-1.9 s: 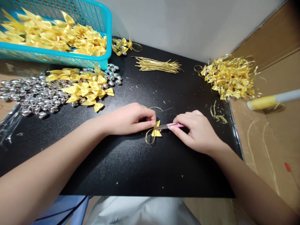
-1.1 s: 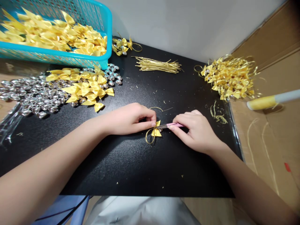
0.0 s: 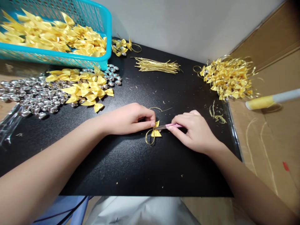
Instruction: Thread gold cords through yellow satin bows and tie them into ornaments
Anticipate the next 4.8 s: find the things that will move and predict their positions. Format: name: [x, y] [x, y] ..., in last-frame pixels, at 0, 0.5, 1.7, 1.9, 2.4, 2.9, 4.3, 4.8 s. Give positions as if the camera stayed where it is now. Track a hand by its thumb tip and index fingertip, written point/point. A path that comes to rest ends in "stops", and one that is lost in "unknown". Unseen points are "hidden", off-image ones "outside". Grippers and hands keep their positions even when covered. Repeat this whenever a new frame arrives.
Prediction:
pink thread snips: [168, 126] [168, 126] [168, 126] [169, 126] [171, 127] [170, 124] [195, 107] [220, 113]
yellow satin bow ornament with gold loop: [156, 130] [156, 130] [155, 130] [156, 129] [156, 129] [155, 129] [156, 128] [163, 133]
left hand: [116, 127]/[112, 131] [115, 127]/[111, 131] [115, 127]/[111, 131] [116, 127]/[111, 131] [117, 126]/[111, 130] [115, 126]/[110, 130] [106, 101]/[103, 101] [110, 128]/[102, 134]
right hand: [130, 129]/[135, 132] [130, 128]/[136, 133] [129, 128]/[134, 133] [131, 128]/[136, 133] [130, 129]/[134, 132] [130, 128]/[136, 132] [149, 111]/[150, 109] [156, 105]/[157, 102]

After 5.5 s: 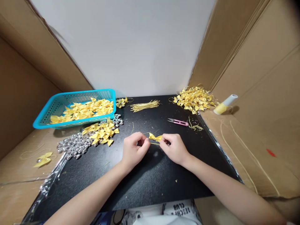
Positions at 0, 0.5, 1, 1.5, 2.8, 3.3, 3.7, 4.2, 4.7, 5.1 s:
yellow satin bow ornament with gold loop: [155, 137] [156, 139] [156, 138] [156, 139] [158, 141] [158, 137] [158, 139] [158, 145] [156, 140] [158, 144]
left hand: [108, 141]/[106, 149] [115, 144]/[112, 148] [115, 143]/[108, 152] [114, 144]/[107, 153] [117, 145]/[115, 156] [118, 147]/[121, 156] [120, 148]/[120, 157] [122, 149]/[123, 139] [120, 146]/[119, 144] [119, 148]/[119, 142]
right hand: [122, 143]/[128, 149] [124, 145]/[131, 150] [124, 145]/[129, 150] [125, 146]/[129, 150] [128, 141]/[127, 144] [123, 141]/[122, 142] [121, 139]/[122, 141] [121, 141]/[119, 142] [124, 143]/[129, 133] [122, 144]/[128, 135]

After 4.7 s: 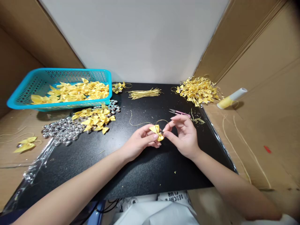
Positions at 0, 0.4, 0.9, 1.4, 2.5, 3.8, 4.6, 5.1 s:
pink thread snips: [180, 112] [180, 112] [180, 112] [180, 112] [161, 122] [158, 131] [158, 130] [155, 133]
yellow satin bow ornament with gold loop: [157, 133] [160, 137] [160, 138] [158, 135] [148, 132] [146, 137] [144, 134] [143, 135]
left hand: [121, 137]/[119, 135] [120, 139]/[120, 132] [126, 144]/[123, 143] [127, 147]/[125, 147] [123, 145]/[124, 141] [122, 151]/[126, 146] [123, 150]/[121, 148] [122, 153]/[123, 149]
right hand: [125, 134]/[133, 124] [124, 135]/[131, 125] [120, 139]/[124, 132] [118, 138]/[122, 135] [138, 133]/[136, 129] [132, 143]/[140, 138] [130, 142]/[139, 138] [128, 144]/[136, 139]

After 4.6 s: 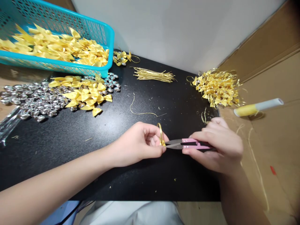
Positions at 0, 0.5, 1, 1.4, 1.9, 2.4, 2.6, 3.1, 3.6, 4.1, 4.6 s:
pink thread snips: [187, 144] [181, 146] [181, 145] [181, 146] [183, 146] [193, 136] [190, 139] [185, 139] [184, 136] [184, 134] [183, 134]
yellow satin bow ornament with gold loop: [163, 142] [161, 143] [161, 143] [161, 142] [162, 142] [166, 135] [167, 136] [165, 135] [165, 135] [165, 132] [164, 131]
left hand: [129, 156]/[127, 150] [128, 158]/[129, 153] [128, 159]/[129, 153] [128, 159]/[129, 153] [128, 158]/[128, 152] [122, 145]/[124, 134] [122, 145]/[126, 135] [118, 142]/[126, 134] [117, 139]/[126, 134] [117, 139]/[120, 140] [116, 138]/[118, 138]
right hand: [143, 148]/[153, 144] [139, 151]/[148, 144] [137, 151]/[148, 144] [137, 151]/[148, 145] [139, 150]/[150, 147] [147, 138]/[154, 138] [140, 141]/[150, 140] [139, 139]/[148, 141] [141, 136]/[148, 141] [139, 133]/[147, 141] [139, 134]/[146, 139]

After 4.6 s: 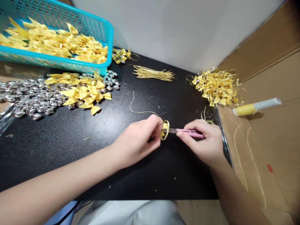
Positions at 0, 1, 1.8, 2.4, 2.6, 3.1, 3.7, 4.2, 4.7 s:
pink thread snips: [183, 133] [205, 113] [249, 126] [266, 138] stops
yellow satin bow ornament with gold loop: [165, 129] [174, 135] [182, 145] [194, 150] [276, 125] hidden hidden hidden hidden
single gold cord: [139, 112] [139, 112] [139, 112] [139, 112] [139, 112] [139, 112] [176, 126] [177, 123] [162, 116]
left hand: [117, 137]/[119, 137] [128, 145]/[128, 124] [120, 130]/[121, 137] [124, 142]/[132, 136] [121, 134]/[128, 127] [102, 109]/[103, 107] [101, 109]/[104, 104] [91, 101]/[97, 94] [80, 91]/[82, 88]
right hand: [139, 132]/[146, 138] [155, 112]/[158, 114] [157, 110]/[157, 107] [142, 120]/[141, 122] [178, 93]/[176, 95] [197, 92]/[195, 90] [121, 116]/[123, 118] [125, 113]/[125, 112] [95, 104]/[98, 102]

